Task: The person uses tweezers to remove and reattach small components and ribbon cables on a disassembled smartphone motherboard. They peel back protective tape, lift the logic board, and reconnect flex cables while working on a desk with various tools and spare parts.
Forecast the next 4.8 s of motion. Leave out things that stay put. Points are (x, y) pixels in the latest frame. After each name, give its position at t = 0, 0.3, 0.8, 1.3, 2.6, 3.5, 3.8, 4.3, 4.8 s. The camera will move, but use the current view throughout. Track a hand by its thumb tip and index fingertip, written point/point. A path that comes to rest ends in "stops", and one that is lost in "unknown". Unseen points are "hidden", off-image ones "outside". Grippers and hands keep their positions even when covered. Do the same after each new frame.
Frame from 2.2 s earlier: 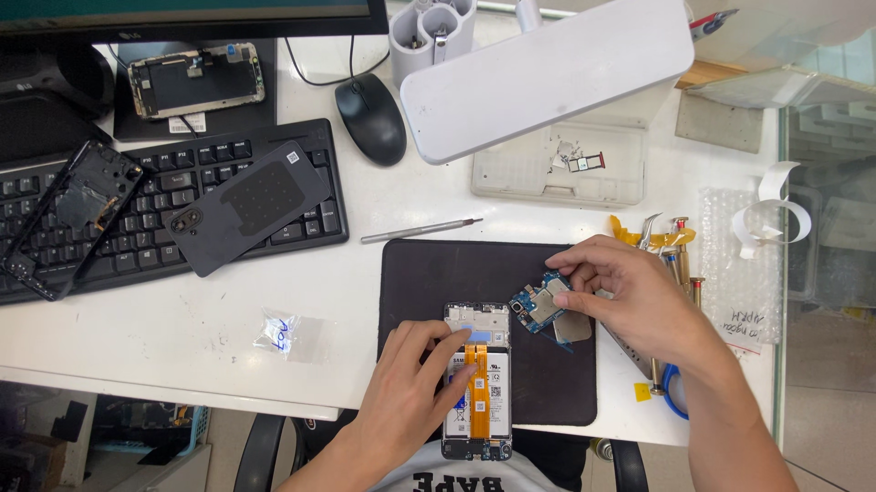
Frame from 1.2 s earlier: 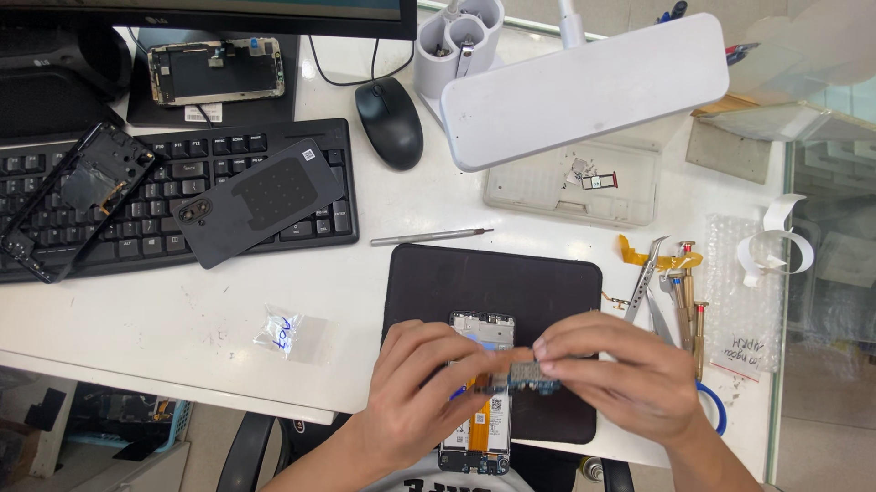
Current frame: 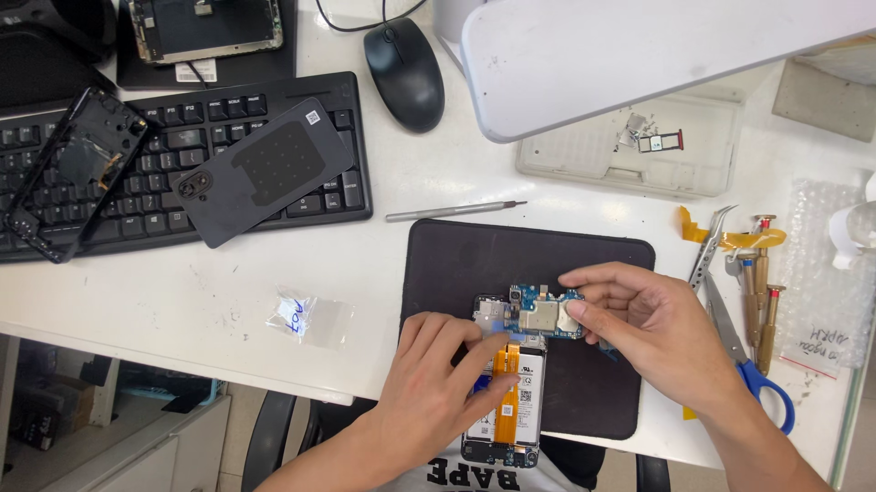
blue phone logic board: (546, 312) (527, 314) (520, 316) (508, 320) (506, 324) (496, 320) stops
left hand: (510, 386)/(504, 340) (477, 370)/(470, 338) (500, 377)/(493, 342) (475, 370)/(468, 349) (480, 400)/(480, 361) (463, 374)/(467, 345) (461, 367)/(469, 338) (463, 370)/(467, 341) (464, 372)/(466, 345)
right hand: (573, 308)/(562, 286) (559, 317)/(550, 295) (552, 319)/(543, 303) (544, 316)/(533, 299) (539, 318)/(532, 299) (527, 321)/(525, 299) (528, 322)/(523, 299) (540, 322)/(528, 301) (519, 335)/(501, 305)

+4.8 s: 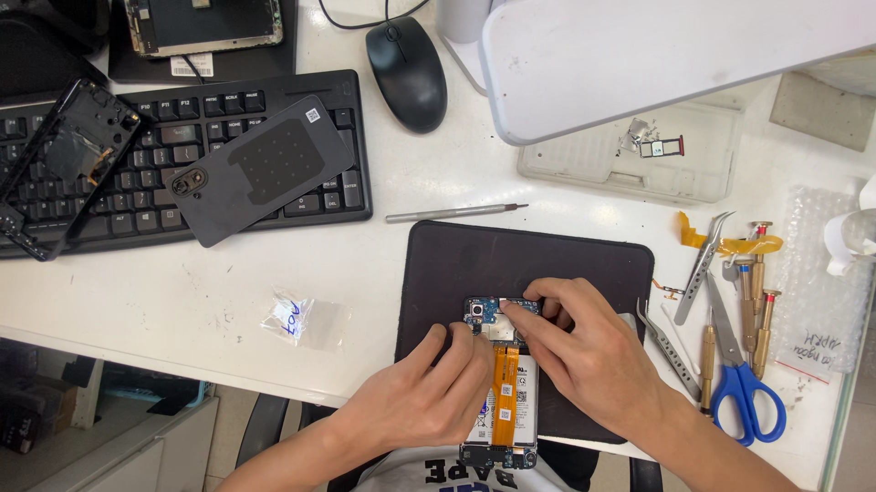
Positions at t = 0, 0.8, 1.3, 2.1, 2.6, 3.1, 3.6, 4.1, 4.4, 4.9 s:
curved metal tweezers: (671, 353) (671, 353) (671, 353) (671, 353) (671, 353) (671, 353) (674, 354) (676, 355) (678, 356) (633, 370)
left hand: (469, 372)/(471, 345) (466, 370)/(482, 340) (449, 374)/(467, 343) (452, 375)/(466, 344) (457, 374)/(473, 341) (454, 375)/(471, 343) (452, 378)/(470, 344) (456, 379)/(473, 346) (500, 376)/(499, 334) (508, 348)/(549, 313)
right hand: (525, 336)/(507, 306) (532, 358)/(516, 317) (530, 357)/(513, 324) (528, 349)/(516, 318) (522, 344)/(512, 310) (525, 357)/(521, 310) (538, 335)/(529, 302) (585, 325)/(574, 292) (648, 356)/(664, 331) (621, 363)/(632, 340)

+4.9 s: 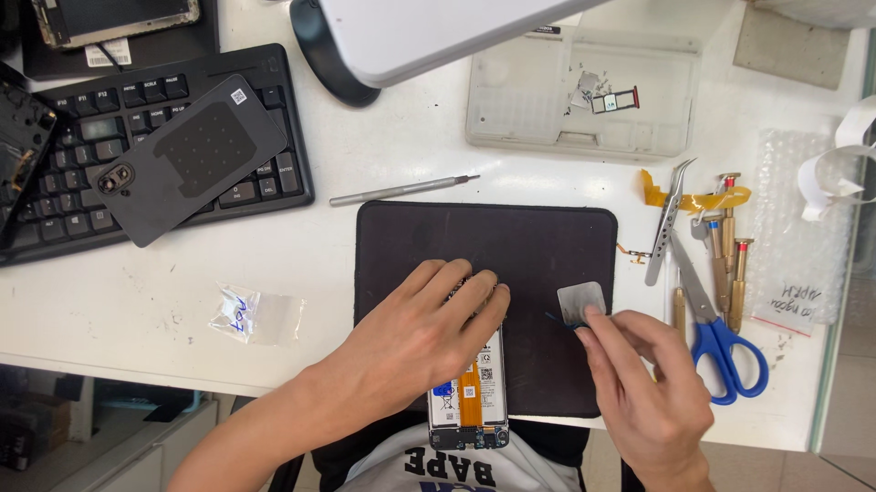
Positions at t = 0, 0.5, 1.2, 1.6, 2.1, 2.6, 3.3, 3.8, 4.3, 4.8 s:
curved metal tweezers: (586, 340) (544, 355) (530, 356) (523, 351) (541, 356) (576, 301) (570, 296) stops
left hand: (461, 328)/(499, 288) (466, 330)/(505, 286) (470, 326)/(504, 287) (470, 327)/(505, 287) (460, 344)/(489, 309) (431, 353)/(444, 306) (409, 361)/(427, 324) (422, 367)/(435, 333) (433, 364)/(446, 332) (443, 363)/(461, 328)
right hand: (584, 335)/(592, 310) (541, 361)/(543, 332) (532, 370)/(535, 340) (522, 373)/(530, 344) (541, 371)/(548, 341) (578, 315)/(580, 290) (491, 354)/(488, 310) (493, 349)/(488, 311) (512, 334)/(496, 305) (510, 343)/(511, 318)

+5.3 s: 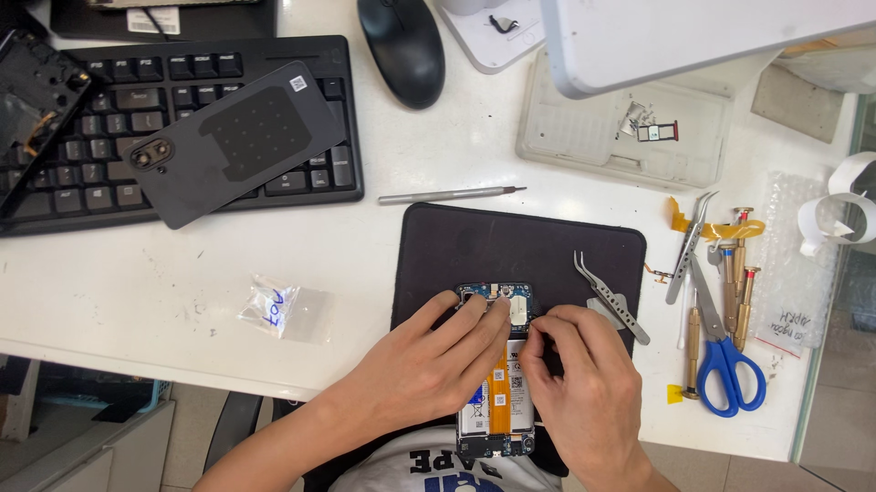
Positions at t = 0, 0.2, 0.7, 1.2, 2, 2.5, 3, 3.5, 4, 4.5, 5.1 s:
blue phone logic board: (498, 305) (498, 305) (498, 305) (498, 305) (507, 285) (529, 285) (540, 312) stops
open smartphone chassis with battery and orange flex cable: (495, 370) (495, 370) (495, 370) (495, 370) (487, 336) (481, 309) stops
curved metal tweezers: (612, 301) (612, 301) (612, 301) (612, 301) (585, 326) (604, 364) (563, 377) (558, 372) (573, 378) (568, 378) (569, 405)
left hand: (478, 358)/(494, 326) (479, 361)/(495, 326) (440, 367)/(448, 331) (448, 369)/(464, 333) (479, 423)/(508, 349) (494, 363)/(511, 282) (491, 370)/(534, 339) (497, 366)/(526, 322) (493, 369)/(527, 322) (514, 361)/(531, 326) (525, 360)/(523, 314)
right hand: (534, 336)/(542, 326) (534, 338)/(546, 330) (538, 337)/(535, 312) (538, 342)/(531, 324) (589, 332)/(587, 311) (584, 373)/(579, 330) (567, 396)/(567, 366) (561, 390)/(560, 357) (555, 391)/(559, 360) (556, 388)/(562, 360) (561, 390)/(562, 352)

